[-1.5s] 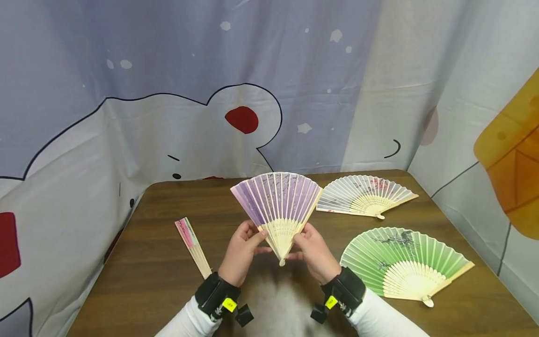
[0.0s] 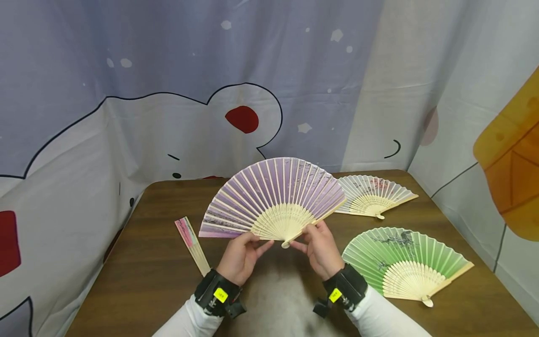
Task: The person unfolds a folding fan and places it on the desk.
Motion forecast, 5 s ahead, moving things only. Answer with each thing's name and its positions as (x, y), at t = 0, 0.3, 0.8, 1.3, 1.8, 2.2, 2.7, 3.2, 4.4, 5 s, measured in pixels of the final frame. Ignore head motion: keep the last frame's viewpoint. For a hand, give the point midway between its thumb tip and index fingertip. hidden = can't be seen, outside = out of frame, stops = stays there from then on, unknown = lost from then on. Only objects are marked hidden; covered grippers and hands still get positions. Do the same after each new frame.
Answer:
purple folding fan: (279, 198) (281, 197) (285, 195) (282, 202) (273, 201) (267, 199) (267, 199) (266, 198) (254, 201) (254, 201)
left hand: (259, 227) (260, 227) (245, 226) (217, 232) (235, 241) (234, 233) (232, 229) (231, 229) (206, 224) (193, 244)
right hand: (298, 222) (301, 221) (304, 218) (300, 214) (291, 205) (288, 205) (288, 206) (286, 211) (249, 217) (207, 257)

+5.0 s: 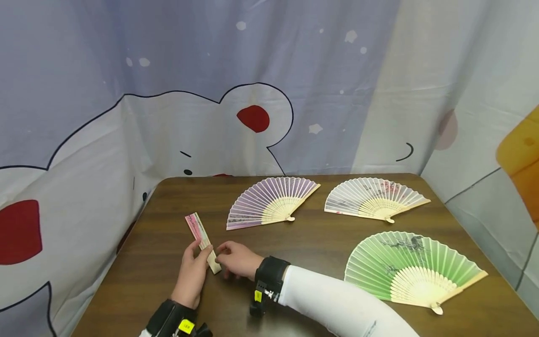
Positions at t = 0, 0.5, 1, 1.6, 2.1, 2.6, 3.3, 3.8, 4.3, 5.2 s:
pink and white folding fan: (203, 241) (203, 243) (205, 246) (209, 245) (242, 235) (282, 226) (276, 225) (277, 224) (280, 221) (283, 215)
left hand: (202, 239) (195, 243) (194, 247) (203, 246) (238, 232) (275, 225) (274, 226) (272, 225) (271, 224) (268, 223)
right hand: (216, 253) (217, 253) (214, 261) (222, 258) (247, 241) (283, 231) (281, 236) (281, 244) (284, 242) (289, 233)

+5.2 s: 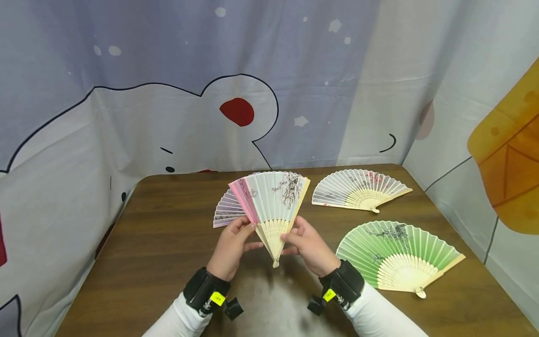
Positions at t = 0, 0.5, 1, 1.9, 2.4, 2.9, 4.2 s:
pink and white folding fan: (272, 211) (272, 208) (273, 204) (272, 197) (272, 195) (274, 191) (280, 188)
left hand: (256, 219) (254, 219) (251, 215) (247, 214) (247, 216) (247, 219) (226, 220)
right hand: (278, 228) (280, 225) (286, 220) (292, 215) (295, 213) (298, 211) (307, 209)

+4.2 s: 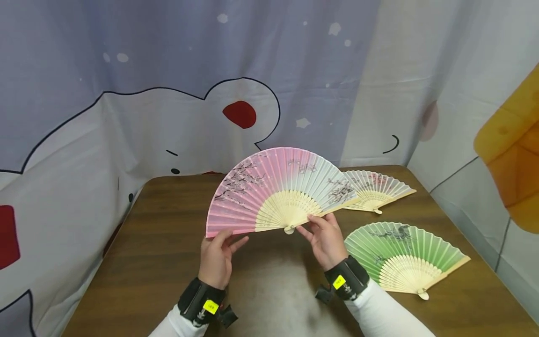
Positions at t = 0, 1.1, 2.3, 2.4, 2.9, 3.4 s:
pink and white folding fan: (281, 188) (276, 250) (265, 260) stops
left hand: (228, 220) (221, 305) (205, 317) (205, 317) (206, 317) (214, 309)
right hand: (308, 210) (308, 251) (301, 267) (301, 266) (301, 264) (305, 260)

